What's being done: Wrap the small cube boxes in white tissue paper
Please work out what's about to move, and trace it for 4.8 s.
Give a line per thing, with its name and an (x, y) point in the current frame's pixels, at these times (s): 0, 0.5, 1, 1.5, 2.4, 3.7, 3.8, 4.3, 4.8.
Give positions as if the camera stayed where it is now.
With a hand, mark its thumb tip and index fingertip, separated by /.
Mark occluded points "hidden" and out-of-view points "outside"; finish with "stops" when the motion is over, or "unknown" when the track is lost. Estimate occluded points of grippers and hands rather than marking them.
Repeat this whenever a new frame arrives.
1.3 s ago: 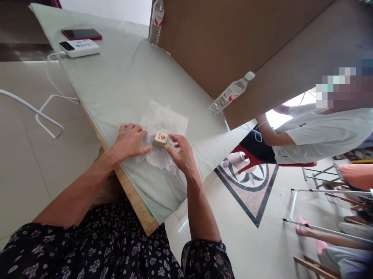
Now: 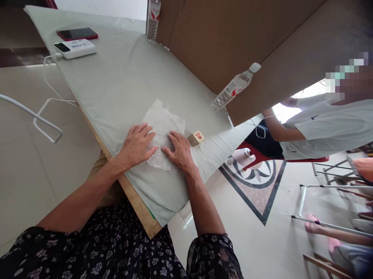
small cream cube box with red print: (196, 138) (196, 139) (159, 139) (159, 139) (160, 144) (160, 144) (160, 144) hidden hidden
left hand: (154, 146)/(155, 136) (154, 151)/(153, 131) (153, 152)/(153, 130) (153, 152)/(153, 130) (149, 146)/(150, 131) (158, 140)/(151, 141) (157, 140)/(151, 141) (148, 137)/(144, 135) (140, 129)/(140, 127)
right hand: (162, 147)/(165, 135) (192, 139)/(202, 131) (159, 145)/(156, 131) (161, 145)/(157, 130) (161, 164)/(155, 161) (169, 139)/(169, 140) (175, 140)/(173, 139) (156, 147)/(154, 142) (155, 147)/(152, 141)

